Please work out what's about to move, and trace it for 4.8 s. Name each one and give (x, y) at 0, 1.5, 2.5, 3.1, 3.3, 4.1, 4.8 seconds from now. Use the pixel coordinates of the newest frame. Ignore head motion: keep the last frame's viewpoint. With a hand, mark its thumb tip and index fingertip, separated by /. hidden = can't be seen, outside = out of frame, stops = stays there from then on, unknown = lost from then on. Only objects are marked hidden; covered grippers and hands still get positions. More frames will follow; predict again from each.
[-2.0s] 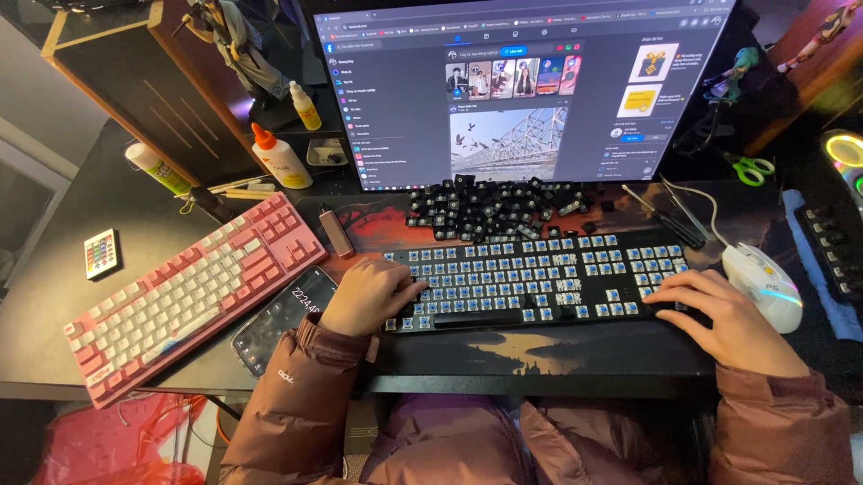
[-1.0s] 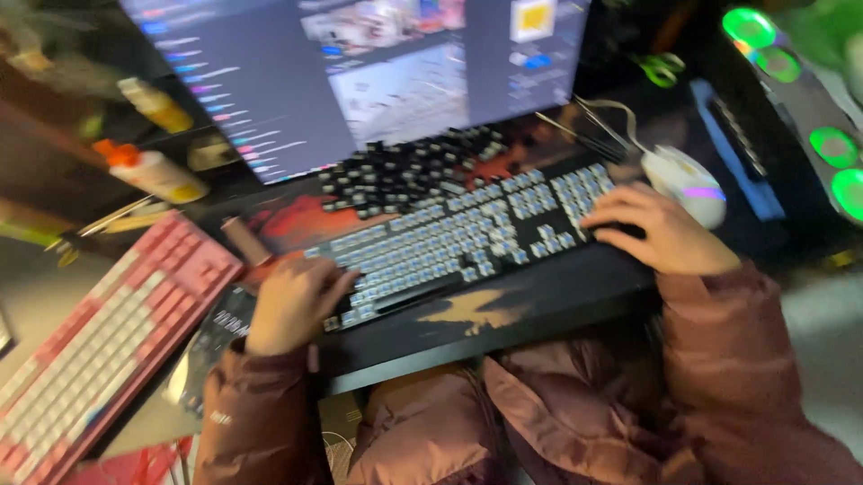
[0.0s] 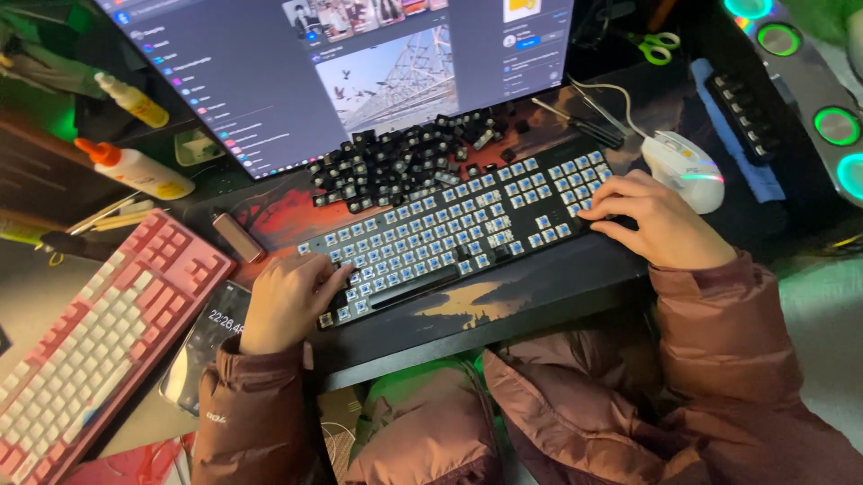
wide black keycap: hidden (451, 173) (490, 193) (491, 213) (496, 224) (493, 229) (487, 235)
left hand: (348, 269)/(319, 288) (346, 269)/(321, 289) (386, 320)/(352, 230) (378, 331)/(350, 232) stops
right hand: (593, 229)/(585, 220) (452, 182)/(446, 161) (486, 202)/(469, 191) (496, 231)/(479, 202) (494, 235)/(484, 219) (491, 236)/(488, 228) (490, 237)/(496, 231)

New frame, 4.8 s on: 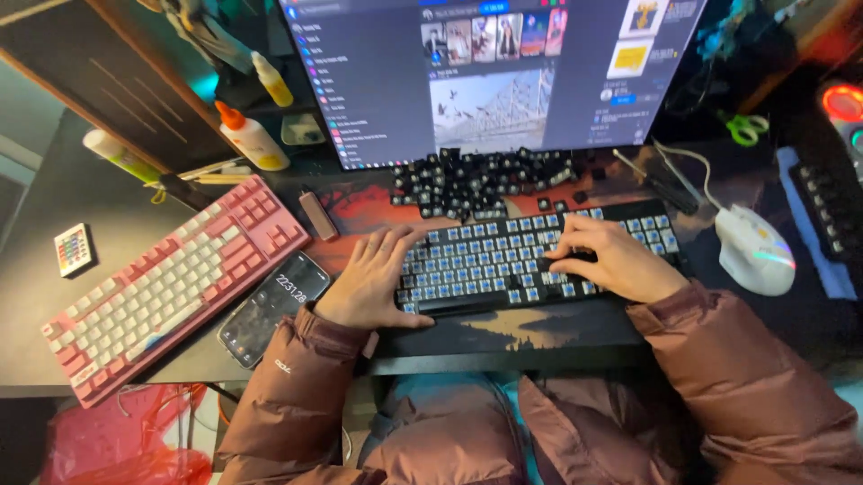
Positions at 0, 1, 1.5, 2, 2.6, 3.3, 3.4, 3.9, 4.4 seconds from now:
long black keycap: hidden hidden hidden (510, 187) (566, 207) (578, 262) (576, 268) (555, 269) (550, 269)
left hand: (429, 327)/(423, 233) (431, 328)/(419, 236) (432, 330)/(422, 238) (431, 329)/(423, 238) (431, 327)/(424, 237) (448, 330)/(437, 236) (473, 319)/(467, 247) (537, 308)/(551, 278) (532, 300)/(553, 276)
right hand: (553, 266)/(559, 263) (482, 217)/(477, 201) (489, 216)/(496, 212) (504, 196)/(500, 167) (548, 214)/(539, 202) (570, 280)/(572, 244) (562, 278)/(576, 253) (554, 273)/(555, 270) (575, 274)/(565, 271)

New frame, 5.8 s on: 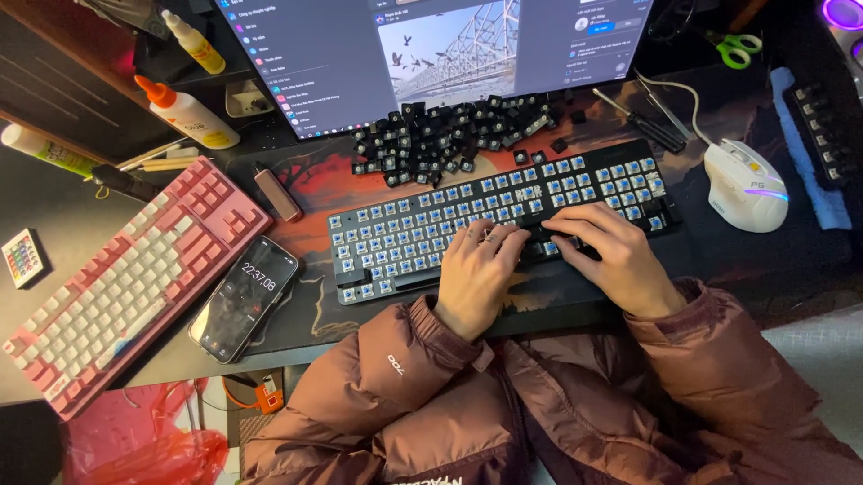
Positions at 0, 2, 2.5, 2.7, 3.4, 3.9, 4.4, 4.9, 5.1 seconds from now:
white wired mouse: (746, 186) (735, 169) (750, 169) (748, 171) (736, 172) (742, 172) (731, 176) (730, 177) (738, 173)
right hand: (556, 236)/(548, 226) (730, 176)/(731, 139) (745, 177)/(746, 147) (745, 178)/(746, 144) (732, 178)/(732, 144) (733, 179)/(736, 144) (725, 185)/(723, 152) (724, 183)/(721, 152) (734, 176)/(731, 145)

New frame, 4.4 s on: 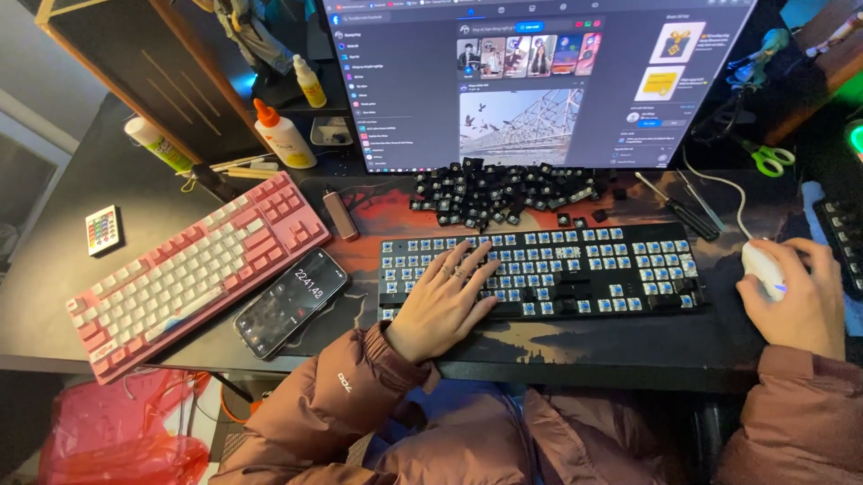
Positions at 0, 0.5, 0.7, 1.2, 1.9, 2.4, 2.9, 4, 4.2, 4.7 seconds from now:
right hand: (756, 278)/(756, 247) (756, 275)/(754, 246) (765, 271)/(764, 242) (768, 269)/(767, 240) (765, 271)/(770, 238) (765, 267)/(771, 236) (766, 267)/(772, 237) (756, 277)/(759, 248) stops

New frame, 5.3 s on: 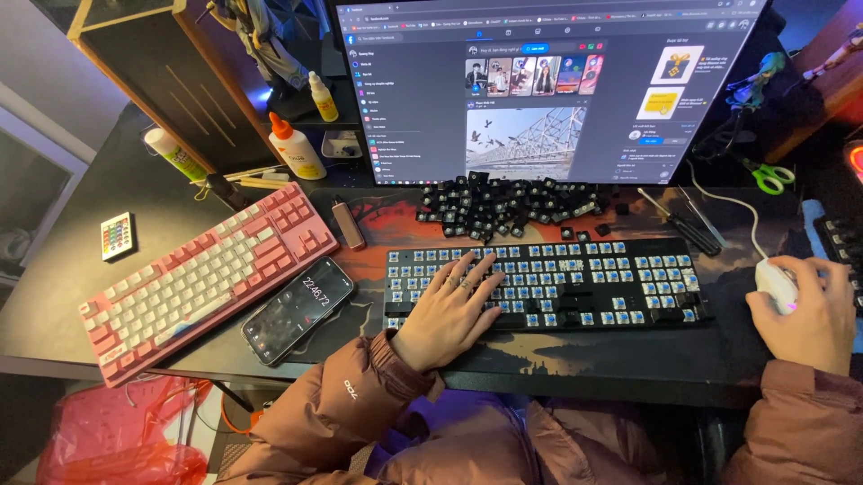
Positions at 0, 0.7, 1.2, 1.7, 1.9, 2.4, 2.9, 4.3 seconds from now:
white wired mouse: (777, 286) (772, 278) (771, 278) (769, 280) (767, 282) (765, 283) stops
right hand: (769, 295)/(772, 264) (760, 283)/(771, 251) (758, 285)/(771, 250) (757, 288)/(766, 253) (756, 294)/(763, 255) (756, 295)/(762, 256) (751, 294)/(752, 260) (750, 291)/(750, 262)

